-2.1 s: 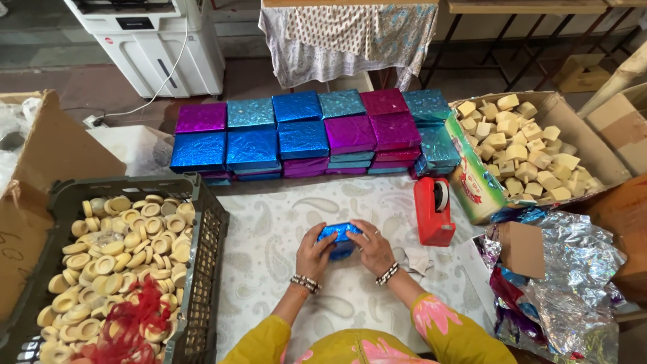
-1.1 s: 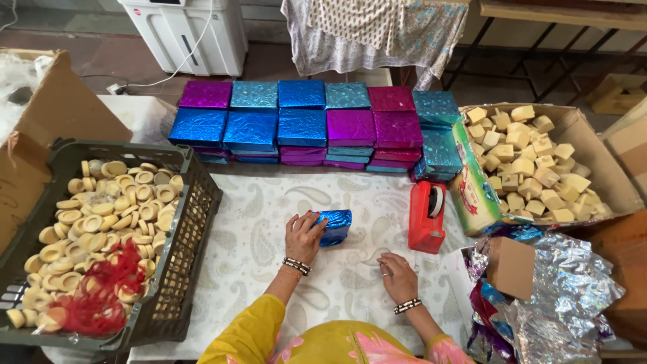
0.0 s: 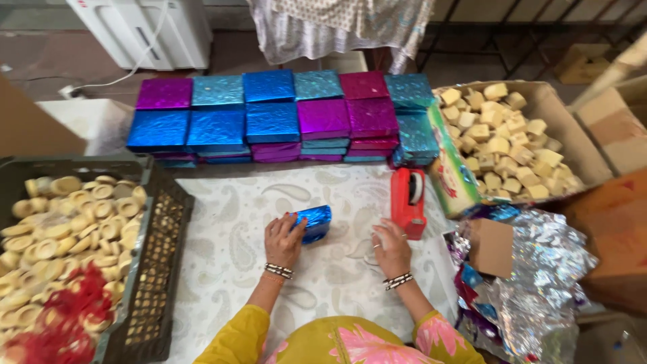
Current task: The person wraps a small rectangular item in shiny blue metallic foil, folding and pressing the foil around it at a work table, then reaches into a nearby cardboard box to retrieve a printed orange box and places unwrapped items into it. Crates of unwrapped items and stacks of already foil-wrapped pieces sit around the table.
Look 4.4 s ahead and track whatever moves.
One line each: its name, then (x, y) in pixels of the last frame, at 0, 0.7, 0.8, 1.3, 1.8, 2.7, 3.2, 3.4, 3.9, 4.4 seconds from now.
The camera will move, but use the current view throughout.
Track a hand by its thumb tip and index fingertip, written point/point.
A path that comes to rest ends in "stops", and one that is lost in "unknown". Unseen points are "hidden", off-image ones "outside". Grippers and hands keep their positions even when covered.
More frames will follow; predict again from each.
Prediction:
right hand: (373, 236)/(375, 227) (423, 216)/(427, 216) (423, 217)/(427, 217) (423, 215)/(424, 216) (426, 211)/(424, 210) (422, 226)/(429, 222) (423, 235)/(426, 232) (434, 227)/(422, 231) (423, 229)/(421, 232) (422, 231)/(419, 232)

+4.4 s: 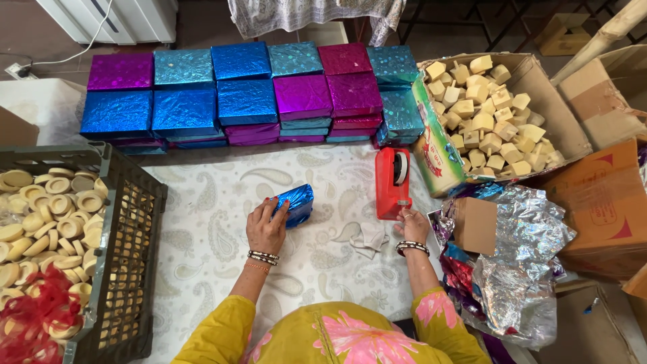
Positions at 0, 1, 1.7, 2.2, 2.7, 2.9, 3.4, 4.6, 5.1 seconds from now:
left hand: (284, 214)/(287, 201) (286, 214)/(287, 201) (286, 214)/(288, 203) (285, 217)/(289, 203) (286, 217)/(290, 203) (286, 217)/(290, 203) (285, 216)/(290, 204) (288, 218)/(284, 198) (290, 218)/(271, 189)
right hand: (405, 208)/(402, 210) (404, 208)/(402, 210) (350, 209)/(348, 208) (301, 206)/(301, 210) (300, 205)/(303, 213) (301, 205)/(303, 213) (302, 208)/(305, 216) (316, 216)/(310, 199) (342, 231)/(337, 225)

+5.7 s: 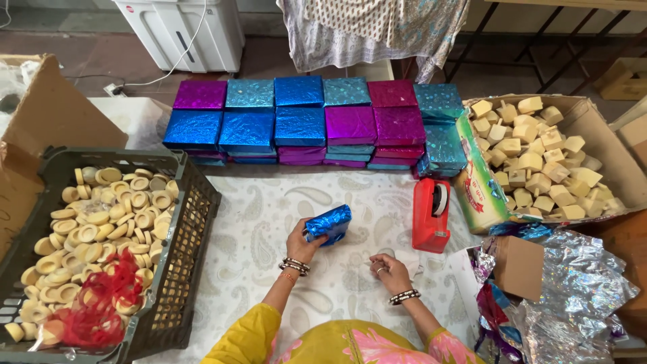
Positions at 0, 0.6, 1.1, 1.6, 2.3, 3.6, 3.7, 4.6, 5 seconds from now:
small box in shiny blue foil: (329, 224) (342, 221) (348, 227) (347, 249) (353, 251) (353, 255) (354, 254) (348, 252) (347, 254)
left hand: (327, 237)/(315, 219) (325, 230)/(321, 224) (331, 246)/(321, 233) (338, 262)/(323, 228) (338, 250)/(341, 241) (343, 236)/(341, 235) (342, 234)/(341, 232) (343, 261)/(335, 235) (337, 251)/(337, 236)
right hand: (375, 265)/(371, 260) (362, 259)/(358, 251) (365, 243)/(364, 234) (360, 261)/(362, 237) (360, 266)/(359, 238) (362, 267)/(360, 243) (363, 266)/(359, 242) (351, 264)/(354, 238) (349, 264)/(354, 242)

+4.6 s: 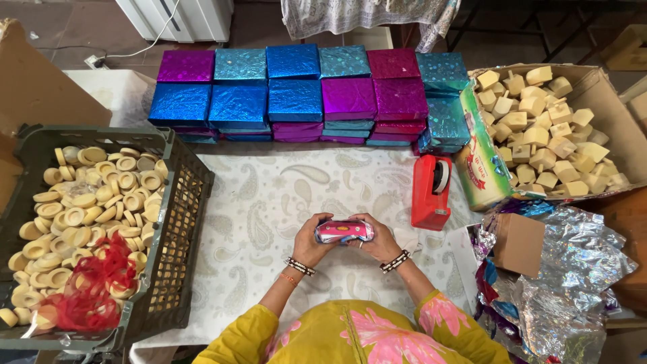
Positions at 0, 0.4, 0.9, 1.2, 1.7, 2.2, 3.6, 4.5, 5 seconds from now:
left hand: (339, 242)/(330, 216) (333, 233)/(333, 217) (324, 231)/(307, 239) (322, 232)/(316, 238) (339, 245)/(327, 211) (341, 238)/(331, 216) (342, 244)/(322, 212) (341, 236)/(339, 219) (340, 237)/(338, 223)
right hand: (347, 245)/(350, 218) (346, 245)/(350, 223) (348, 241)/(351, 223) (348, 241)/(350, 223) (347, 241)/(349, 223) (366, 237)/(380, 221) (358, 240)/(360, 225) (358, 234)/(365, 214) (357, 234)/(362, 226)

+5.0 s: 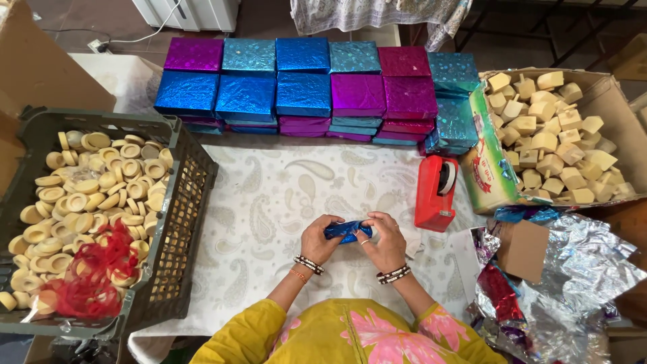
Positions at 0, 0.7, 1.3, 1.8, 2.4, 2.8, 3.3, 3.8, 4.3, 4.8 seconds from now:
left hand: (342, 236)/(341, 221) (342, 234)/(340, 221) (329, 243)/(312, 226) (328, 241)/(325, 236) (330, 235)/(332, 229) (334, 231)/(334, 220) (333, 231)/(333, 221) (333, 231)/(332, 221) (335, 235)/(334, 222) (341, 232)/(339, 216)
right hand: (360, 234)/(365, 226) (376, 231)/(381, 219) (350, 234)/(355, 216) (350, 233)/(356, 219) (349, 232)/(354, 218) (348, 233)/(361, 212) (380, 232)/(369, 222) (352, 245)/(371, 209) (347, 228)/(356, 219) (348, 228)/(361, 218)

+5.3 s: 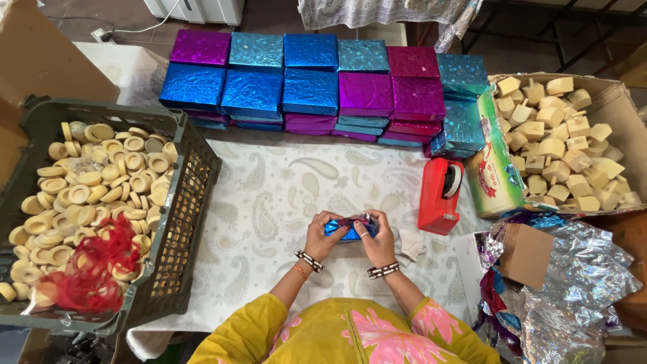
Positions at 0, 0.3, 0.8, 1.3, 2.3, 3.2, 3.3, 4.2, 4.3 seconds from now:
left hand: (346, 229)/(343, 223) (346, 228)/(341, 222) (347, 227)/(342, 222) (346, 229)/(335, 210) (338, 235)/(337, 224) (337, 236)/(335, 228) (338, 238)/(336, 228) (338, 236)/(340, 225) (338, 235)/(340, 222)
right hand: (356, 225)/(367, 214) (366, 236)/(379, 223) (363, 232)/(365, 227) (363, 230)/(368, 215) (367, 233)/(366, 227) (363, 243)/(361, 224) (362, 242)/(360, 225) (359, 235)/(359, 228) (357, 236)/(358, 226)

